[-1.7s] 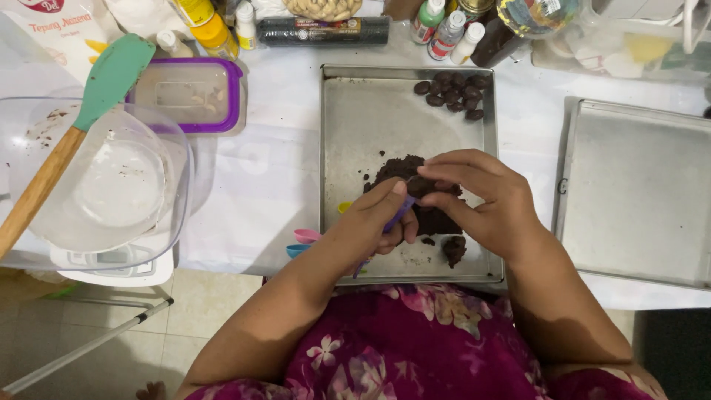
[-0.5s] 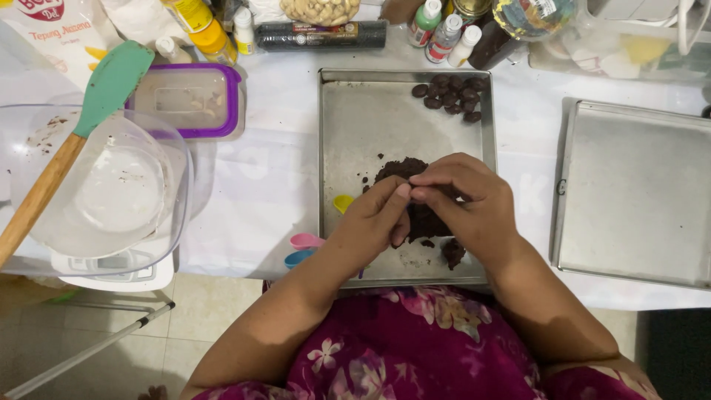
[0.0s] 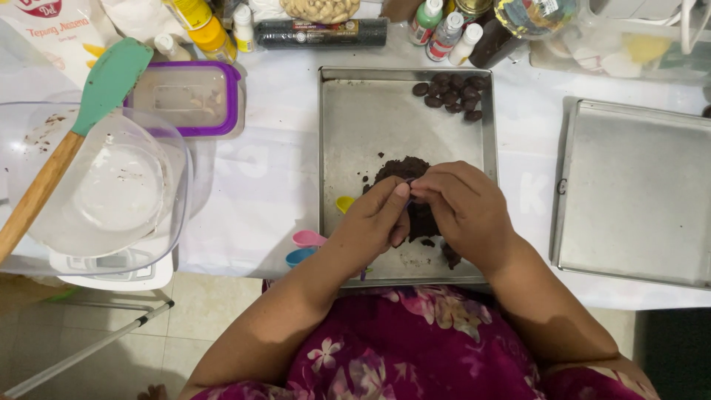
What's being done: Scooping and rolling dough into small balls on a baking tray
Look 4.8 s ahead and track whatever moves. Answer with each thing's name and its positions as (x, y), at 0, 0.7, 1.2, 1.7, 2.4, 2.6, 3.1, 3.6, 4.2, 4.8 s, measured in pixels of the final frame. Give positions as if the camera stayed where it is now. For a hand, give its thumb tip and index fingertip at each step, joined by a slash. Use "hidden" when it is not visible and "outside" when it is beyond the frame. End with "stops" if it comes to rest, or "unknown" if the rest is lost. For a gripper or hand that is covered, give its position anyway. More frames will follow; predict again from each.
purple measuring spoon with attached colored spoons: (396, 217) (394, 214) (401, 218) (396, 219) (394, 217) (395, 217) (388, 205) stops
chocolate dough ball: (409, 186) (414, 187) (417, 193) (416, 192) (414, 191) (414, 191) (422, 119) (404, 86) stops
left hand: (402, 184)/(420, 202) (396, 184)/(413, 179) (405, 191)/(421, 186) (398, 180)/(427, 189) (388, 180)/(420, 191) (388, 182)/(415, 190) (380, 171)/(412, 182) (384, 169)/(411, 189) stops
right hand: (418, 183)/(414, 185) (418, 187)/(417, 176) (413, 190)/(417, 185) (411, 201)/(416, 181) (403, 201)/(403, 187) (411, 190)/(409, 183) (417, 122)/(411, 115) (422, 82)/(404, 83) (429, 171)/(415, 159) (424, 152)/(425, 142)

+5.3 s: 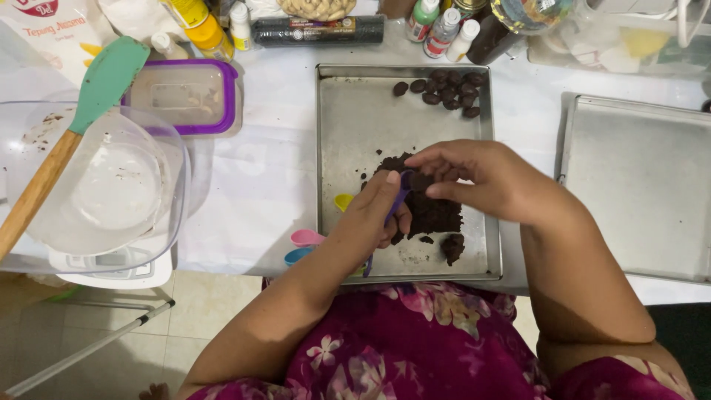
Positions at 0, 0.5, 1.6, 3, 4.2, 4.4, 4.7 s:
chocolate dough ball: (420, 181) hidden (407, 182) (410, 189) (407, 187) (407, 186) (416, 166)
left hand: (393, 173)/(404, 176) (397, 181)/(419, 186) (400, 180)/(421, 192) (394, 179)/(416, 179) (389, 172)/(419, 182) (388, 175)/(415, 184) (381, 170)/(420, 188)
right hand: (428, 192)/(411, 165) (410, 182)/(402, 183) (416, 179)/(412, 181) (409, 176)/(411, 175) (400, 199)/(397, 179) (405, 187)/(403, 176) (409, 174)/(396, 163)

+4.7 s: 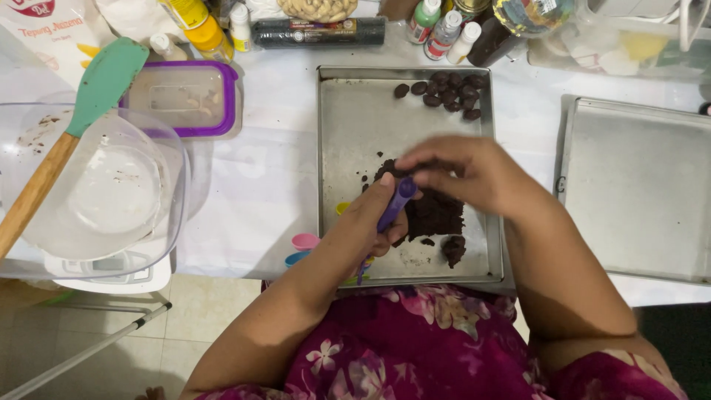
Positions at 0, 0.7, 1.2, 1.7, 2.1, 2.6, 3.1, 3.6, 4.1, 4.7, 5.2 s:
chocolate dough ball: (420, 170) (377, 88) stops
left hand: (384, 174)/(422, 191) (383, 172)/(414, 186) (383, 172)/(417, 188) (381, 173)/(414, 187) (383, 172)/(417, 190) (384, 171)/(415, 187) (386, 174)/(415, 185) (387, 173)/(418, 186) (387, 172)/(417, 182) (386, 173)/(413, 178) (388, 173)/(419, 183)
right hand: (413, 178)/(399, 167) (425, 146)/(400, 147) (465, 170)/(428, 160) (461, 181)/(444, 169) (456, 156)/(448, 154) (447, 166)/(435, 162) (451, 172)/(436, 162) (456, 178)/(450, 171) (457, 181)/(447, 174) (460, 182)/(447, 177) (479, 204)/(468, 197)

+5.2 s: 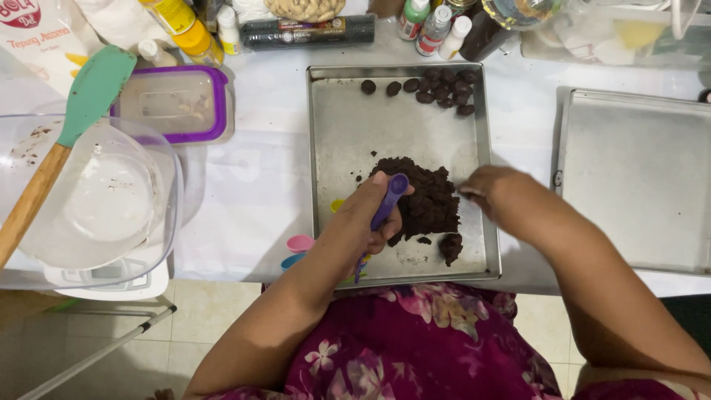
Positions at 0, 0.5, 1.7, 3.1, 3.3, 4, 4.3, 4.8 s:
purple measuring spoon with attached colored spoons: (386, 207) (386, 206) (392, 213) (387, 224) stops
left hand: (378, 173)/(411, 182) (378, 172)/(410, 184) (391, 181)/(413, 179) (392, 181)/(417, 184) (392, 179)/(419, 196) (382, 172)/(418, 179) (381, 175)/(419, 180) (383, 174)/(420, 188)
right hand: (475, 201)/(463, 194) (449, 175)/(436, 163) (406, 183)/(402, 180) (400, 205)/(402, 178) (399, 197)/(402, 179) (411, 188)/(410, 170) (423, 170)/(408, 174) (394, 204)/(396, 179)

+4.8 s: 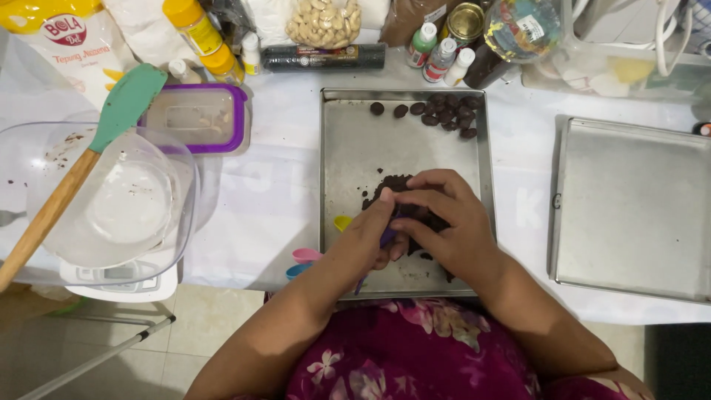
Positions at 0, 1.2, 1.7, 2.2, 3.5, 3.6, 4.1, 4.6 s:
purple measuring spoon with attached colored spoons: (389, 231) (386, 224) (378, 221) (390, 224) (393, 227) (393, 228) (393, 231) (395, 234)
chocolate dough ball: (407, 210) (430, 135) (385, 106) stops
left hand: (386, 189)/(420, 204) (378, 190)/(413, 205) (367, 189)/(403, 204) (383, 192)/(413, 204) (388, 196)/(415, 211) (391, 191)/(420, 219) (391, 201)/(411, 199) (401, 204)/(418, 200)
right hand: (395, 217)/(398, 194) (435, 139)/(428, 123) (406, 117)/(408, 112) (437, 210)/(429, 201) (463, 215)/(450, 179) (451, 225)/(445, 185) (411, 206)/(400, 203) (416, 206)/(405, 203)

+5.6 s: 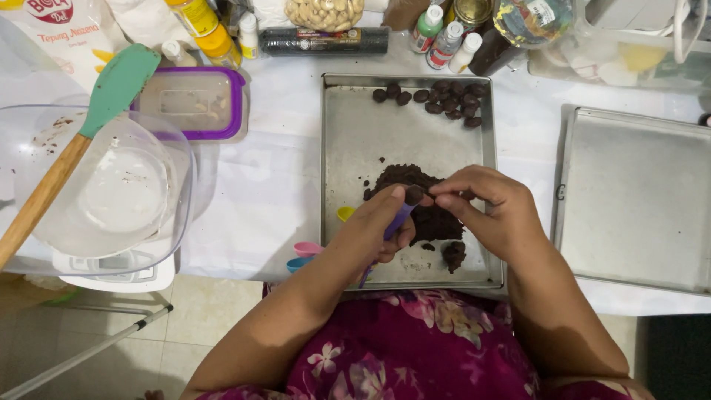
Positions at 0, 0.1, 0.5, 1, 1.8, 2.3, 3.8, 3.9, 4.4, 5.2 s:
purple measuring spoon with attached colored spoons: (397, 221) (399, 223) (401, 221) (405, 226) (395, 223) (396, 224) (395, 217) (391, 214) (383, 206) (393, 207)
chocolate dough ball: (413, 196) (416, 197) (417, 196) (424, 200) (412, 195) (411, 196) (420, 92) (416, 86) stops
left hand: (399, 186)/(420, 187) (403, 190)/(419, 189) (402, 189)/(421, 185) (411, 192)/(426, 187) (401, 185)/(422, 180) (398, 187)/(421, 186) (393, 183)/(424, 204) (388, 180)/(419, 201) (375, 175)/(410, 187) (388, 174)/(413, 184)
right hand: (436, 196)/(433, 191) (422, 196)/(423, 187) (433, 182)/(422, 183) (435, 179)/(425, 180) (421, 203)/(412, 183) (415, 200)/(407, 181) (425, 98)/(418, 85) (427, 90)/(416, 70) (416, 210)/(409, 194) (435, 208)/(426, 181)

